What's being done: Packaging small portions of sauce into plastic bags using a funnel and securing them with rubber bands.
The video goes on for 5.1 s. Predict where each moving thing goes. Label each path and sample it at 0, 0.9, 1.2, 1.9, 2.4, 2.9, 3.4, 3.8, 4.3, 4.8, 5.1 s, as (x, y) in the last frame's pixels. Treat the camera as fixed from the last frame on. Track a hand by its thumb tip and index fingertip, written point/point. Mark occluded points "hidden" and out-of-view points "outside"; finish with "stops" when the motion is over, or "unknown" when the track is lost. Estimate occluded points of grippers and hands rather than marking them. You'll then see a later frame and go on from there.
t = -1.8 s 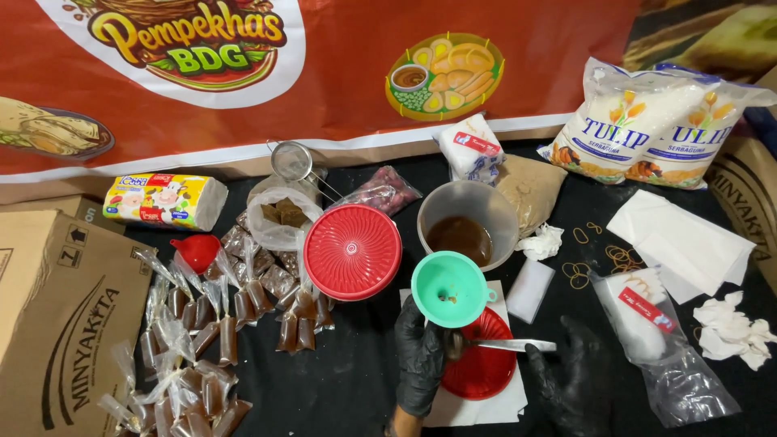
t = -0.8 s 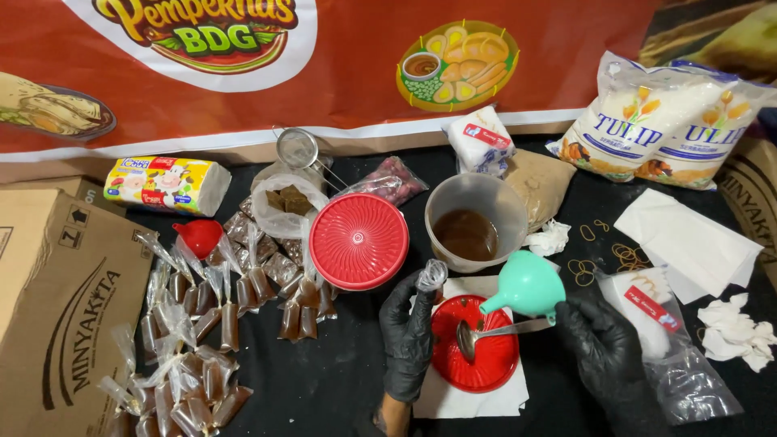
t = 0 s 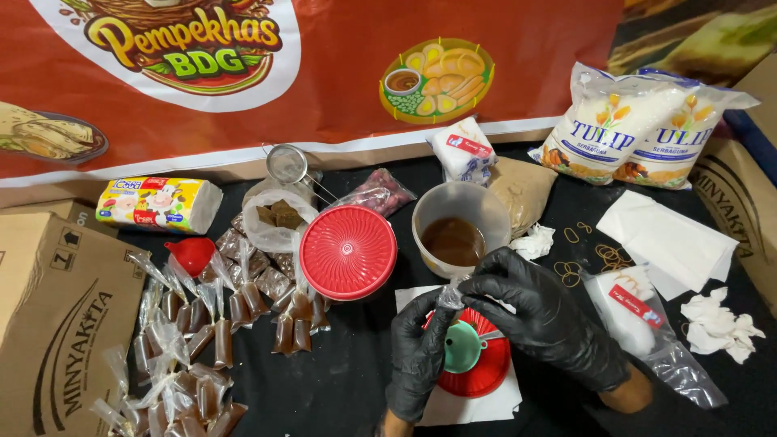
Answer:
small plastic bag of brown sauce: (448, 301) (464, 291) (459, 291) (482, 290) (473, 279) (482, 305) (457, 300) (451, 300) (446, 297) (450, 294) (457, 297)
left hand: (453, 300)/(457, 293) (458, 300)/(466, 301) (459, 302)/(469, 292) (482, 302)/(487, 301) (488, 295)/(493, 283) (473, 291)/(493, 290) (445, 269)/(470, 282) (436, 269)/(467, 292) (427, 268)/(456, 273) (432, 267)/(457, 269) (444, 269)/(468, 269)
right hand: (472, 301)/(460, 284) (478, 258)/(469, 252) (464, 271)/(460, 272) (488, 264)/(478, 257) (489, 271)/(478, 261) (496, 267)/(481, 238) (467, 323)/(474, 291) (463, 330)/(471, 285) (462, 327)/(474, 284) (458, 324)/(476, 283) (472, 325)/(479, 299)

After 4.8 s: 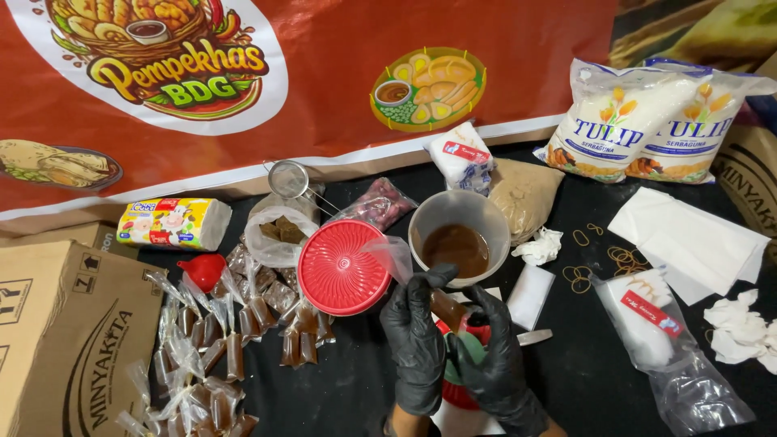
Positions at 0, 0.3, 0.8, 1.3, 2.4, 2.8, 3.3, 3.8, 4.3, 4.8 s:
small plastic bag of brown sauce: (444, 306) (453, 308) (459, 311) (464, 315) (465, 334) (475, 324) (462, 331) (466, 325) (453, 326) (458, 332)
left hand: (420, 281)/(447, 281) (431, 283)/(458, 281) (439, 282)/(466, 287) (449, 287)/(478, 289) (471, 342)/(473, 350) (463, 349)/(472, 327) (446, 335)/(451, 328) (447, 348)/(460, 327) (437, 331)/(445, 321) (445, 337)/(454, 325)
right hand: (456, 334)/(474, 291) (474, 334)/(479, 307) (477, 316)/(463, 295) (480, 320)/(472, 293) (488, 332)/(475, 311) (500, 325)/(516, 343) (484, 350)/(475, 348) (474, 333)/(466, 322) (481, 339)/(477, 345) (476, 348)/(477, 354)

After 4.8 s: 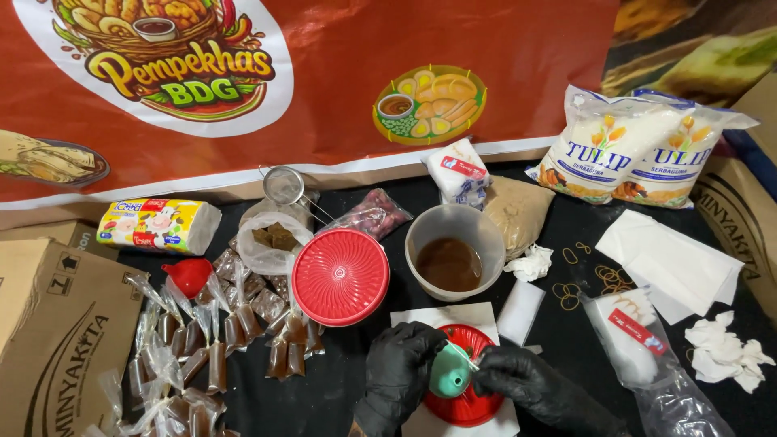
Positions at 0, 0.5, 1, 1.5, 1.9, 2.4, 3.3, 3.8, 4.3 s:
small plastic bag of brown sauce: (453, 347) (455, 349) (455, 356) (466, 351) (473, 351) (467, 348) (464, 341) (496, 356) (485, 354)
left hand: (439, 353)/(449, 341) (435, 358)/(447, 338) (442, 357)/(450, 347) (463, 363)/(462, 358) (457, 369)/(462, 363) (449, 354)/(461, 349) (448, 352)/(453, 335) (479, 350)/(479, 347) (475, 364)/(471, 353)
right hand: (471, 364)/(471, 370) (477, 374)/(473, 380) (480, 384)/(466, 386) (487, 350)/(478, 337) (489, 351)/(480, 320) (509, 345)/(496, 334) (499, 342)/(490, 335) (473, 390)/(463, 372) (480, 344)/(469, 336)

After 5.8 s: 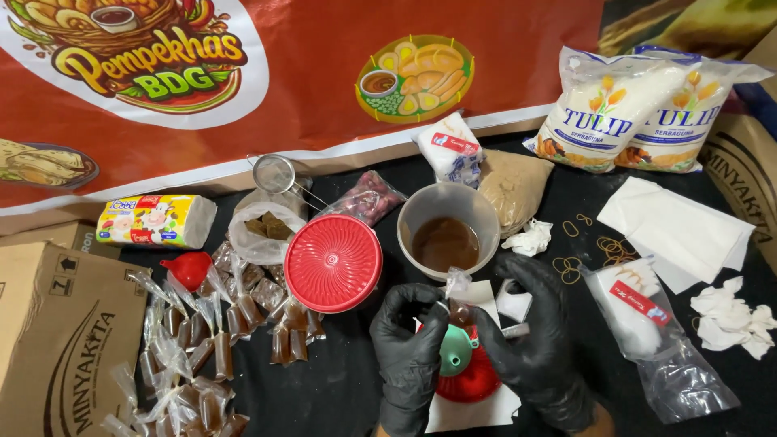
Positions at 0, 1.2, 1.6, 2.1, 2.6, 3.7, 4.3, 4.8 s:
small plastic bag of brown sauce: (459, 306) (462, 319) (448, 297) (451, 299) (450, 299) (436, 281) (437, 285) (440, 286)
left hand: (440, 308)/(435, 303) (460, 332)/(453, 326) (449, 316)/(439, 311) (445, 319)/(438, 302) (446, 313)/(427, 295) (441, 301)/(433, 294) (444, 301)/(438, 295) (442, 304)/(443, 293)
right hand: (483, 317)/(497, 281) (481, 328)/(475, 324) (470, 318)/(462, 302) (468, 309)/(467, 308) (454, 314)/(459, 309) (469, 302)/(461, 294) (468, 302)/(464, 292) (482, 297)/(479, 294)

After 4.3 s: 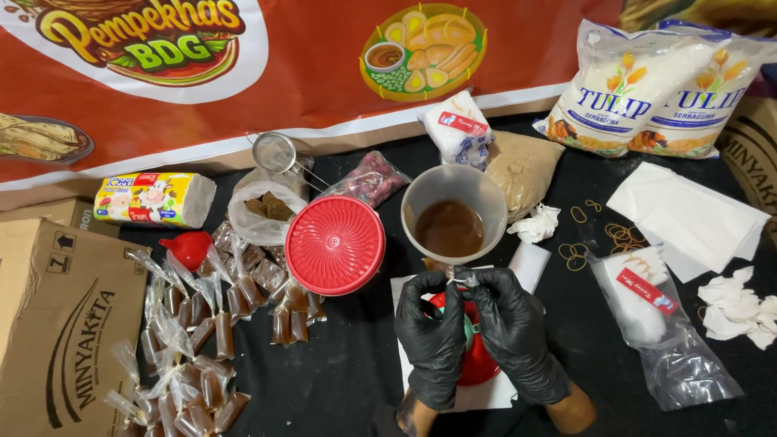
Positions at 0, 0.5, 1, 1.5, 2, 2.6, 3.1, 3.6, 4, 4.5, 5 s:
small plastic bag of brown sauce: (442, 269) (445, 271) (451, 303) (464, 312) (459, 292) (450, 290) (446, 300) (449, 306) (449, 309) (456, 324) (456, 331)
small crumpled white tissue: (534, 223) (534, 223) (534, 223) (534, 223) (534, 223) (527, 225) (480, 284) (479, 292) (476, 292) (500, 286) (522, 276)
left hand: (449, 286)/(443, 280) (446, 289)/(448, 278) (457, 295)/(435, 291) (472, 310)/(477, 314) (465, 307)/(468, 310) (455, 293)/(453, 292) (466, 286)/(460, 286) (466, 291)/(464, 291) (466, 298)/(461, 294) (476, 310)/(476, 305) (475, 322)/(475, 317)
right hand: (474, 288)/(470, 278) (488, 283)/(485, 279) (501, 281)/(504, 281) (505, 282)/(507, 281) (470, 297)/(474, 283) (521, 230)/(535, 212) (488, 301)/(484, 271) (473, 301)/(475, 283) (470, 295)/(474, 284) (503, 281)/(503, 270) (521, 281)/(523, 257)

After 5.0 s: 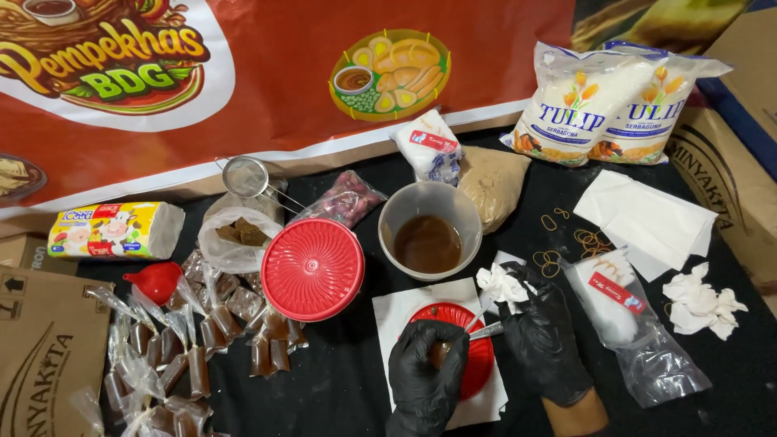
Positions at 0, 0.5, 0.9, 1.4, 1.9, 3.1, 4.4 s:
small plastic bag of brown sauce: (442, 348) (367, 347) (251, 316) hidden hidden hidden hidden
small crumpled white tissue: (501, 286) (529, 228) (534, 220) stops
empty clear plastic bag: hidden hidden hidden hidden (504, 279) (527, 289) (490, 295)
left hand: (459, 338)/(459, 332) (369, 351)/(370, 352) (250, 319)/(247, 315) (267, 318)/(219, 312) (353, 426)/(320, 404) (511, 322)/(482, 257) (417, 297)/(406, 274)
right hand: (501, 292)/(502, 268) (540, 247)/(551, 216) (545, 280)/(547, 251) (512, 301)/(519, 286) (505, 293)/(510, 277) (549, 279)/(535, 263) (556, 302)/(555, 282)

